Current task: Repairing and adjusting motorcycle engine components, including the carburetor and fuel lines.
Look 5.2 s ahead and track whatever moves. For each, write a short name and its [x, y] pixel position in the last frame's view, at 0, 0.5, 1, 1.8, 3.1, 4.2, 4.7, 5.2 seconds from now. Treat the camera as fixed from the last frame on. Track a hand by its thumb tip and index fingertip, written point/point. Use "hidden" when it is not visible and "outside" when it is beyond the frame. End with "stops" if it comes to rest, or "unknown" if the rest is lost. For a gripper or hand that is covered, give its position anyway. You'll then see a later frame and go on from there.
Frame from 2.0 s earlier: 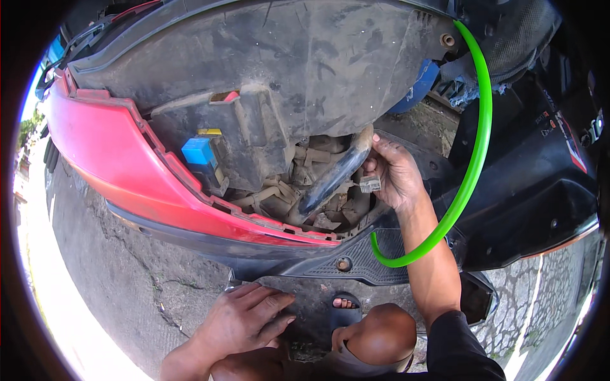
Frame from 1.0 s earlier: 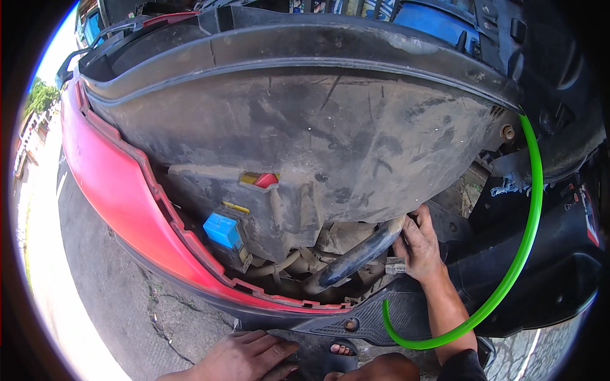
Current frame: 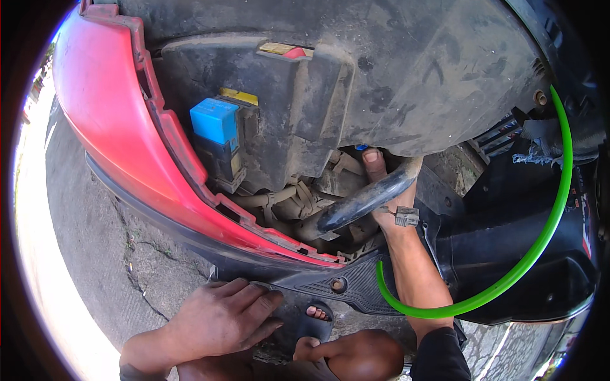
small metal fuel injector with blue clip: [363, 148] [365, 143] [384, 144] [391, 148] [453, 276] [423, 360] [392, 350] [457, 225]
left hand: [276, 325]/[274, 299] [276, 326]/[275, 295] [276, 326]/[275, 295] [279, 326]/[275, 296] [271, 323]/[273, 294] [272, 320]/[272, 300] [381, 357]/[365, 344] [276, 320]/[248, 318]
right hand: [367, 148]/[381, 132] [372, 132]/[394, 120] [396, 147]/[391, 142] [404, 149]/[394, 152] [444, 285]/[463, 259] [411, 376]/[434, 349] [364, 350]/[378, 324] [475, 231]/[455, 219]

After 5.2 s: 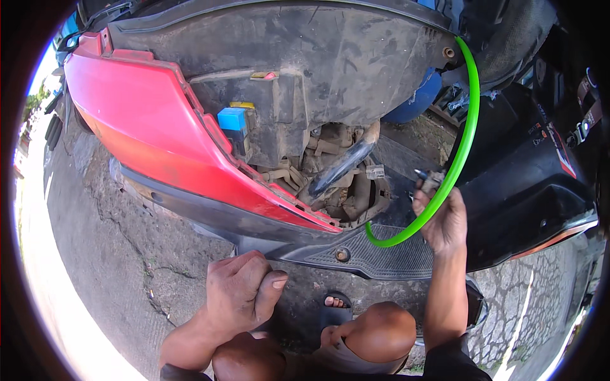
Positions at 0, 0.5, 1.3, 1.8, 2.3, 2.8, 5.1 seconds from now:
small metal fuel injector with blue clip: [431, 181] [385, 153] [330, 151] [328, 143] [332, 140] [339, 138] hidden
left hand: [289, 275]/[266, 280] [349, 204]/[332, 157] [318, 171]/[311, 158] [324, 154]/[313, 153] [325, 155]/[316, 148] [331, 146]/[321, 147] [367, 175]/[334, 139]
right hand: [449, 182]/[428, 176] [399, 159]/[381, 151] [387, 151]/[370, 149] [348, 151]/[342, 149] [353, 142]/[345, 137] [351, 149]/[343, 142] [352, 122]/[330, 122]

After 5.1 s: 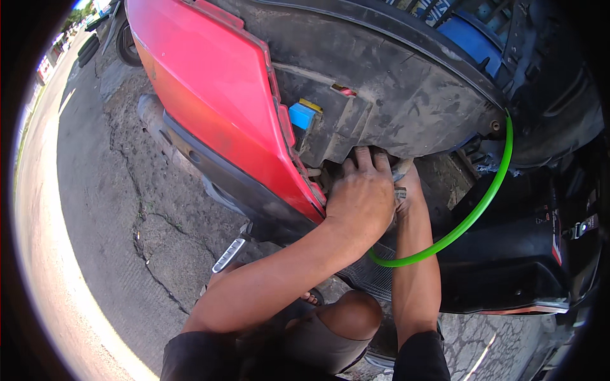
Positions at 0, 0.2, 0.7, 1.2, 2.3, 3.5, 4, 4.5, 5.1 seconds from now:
left hand: [385, 197]/[369, 156] [380, 199]/[365, 155] [372, 200]/[361, 152] [382, 226]/[377, 171] [359, 275]/[361, 218] [251, 234]/[241, 231] [249, 241]/[233, 233] [250, 241]/[242, 234] [253, 243]/[241, 233]
right hand: [387, 144]/[367, 137] [386, 144]/[367, 138] [363, 169]/[369, 145] [359, 147]/[362, 132] [356, 145]/[355, 134] [360, 136]/[356, 136] [359, 138]/[356, 135] [358, 140]/[356, 134] [354, 141]/[354, 134]

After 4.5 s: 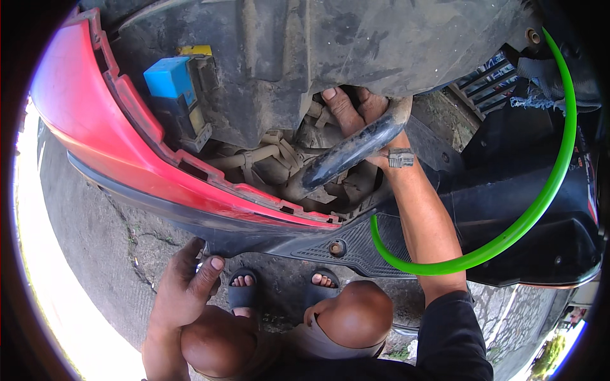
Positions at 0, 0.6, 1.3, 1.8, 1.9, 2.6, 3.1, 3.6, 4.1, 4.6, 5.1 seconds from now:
left hand: [221, 257]/[215, 246] [224, 259]/[214, 245] [224, 262]/[215, 253] [228, 266]/[214, 245] [229, 266]/[217, 246] [231, 262]/[216, 245] [233, 265]/[223, 237] [231, 273]/[222, 239] [232, 275]/[222, 245] [233, 270]/[222, 237] [234, 268]/[225, 240]
right hand: [325, 88]/[322, 82] [321, 91]/[320, 82] [318, 78]/[324, 60] [321, 86]/[325, 69] [321, 91]/[325, 71] [318, 82]/[316, 69] [311, 95]/[312, 68] [313, 119]/[301, 97] [315, 117]/[304, 98] [317, 81]/[310, 64] [317, 83]/[314, 68]

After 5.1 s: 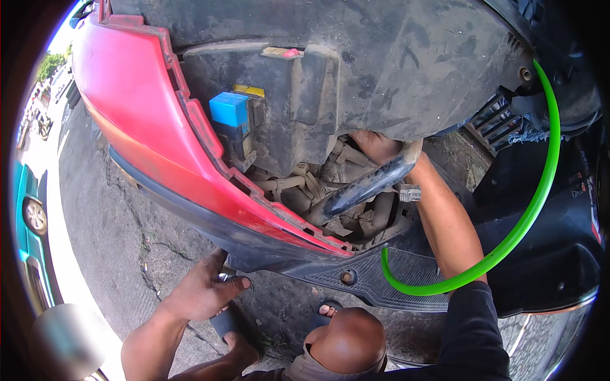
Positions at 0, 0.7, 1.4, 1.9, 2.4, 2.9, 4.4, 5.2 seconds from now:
left hand: [249, 284]/[243, 258] [246, 282]/[241, 258] [250, 289]/[244, 256] [246, 283]/[239, 254] [245, 281]/[242, 253] [241, 278]/[236, 251] stops
right hand: [342, 123]/[339, 109] [340, 106]/[338, 100] unknown

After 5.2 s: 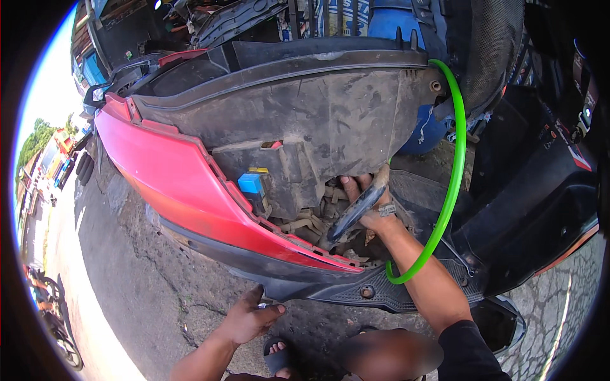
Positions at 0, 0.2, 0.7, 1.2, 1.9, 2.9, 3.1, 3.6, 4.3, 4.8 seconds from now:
left hand: [283, 309]/[269, 291] [283, 309]/[276, 294] [280, 307]/[272, 293] [272, 303]/[255, 281] [384, 205]/[362, 180] [391, 207]/[362, 179] [390, 208]/[356, 182] [383, 222]/[352, 187] [377, 314]/[354, 288] [342, 302]/[331, 292]
right hand: [342, 178]/[346, 165] [339, 178]/[339, 164] [333, 181]/[340, 161] [336, 183]/[349, 154] [339, 193]/[344, 179] [341, 190]/[348, 168] [343, 190]/[345, 166] [338, 192]/[338, 167] [348, 189]/[346, 165] [348, 173]/[353, 156]

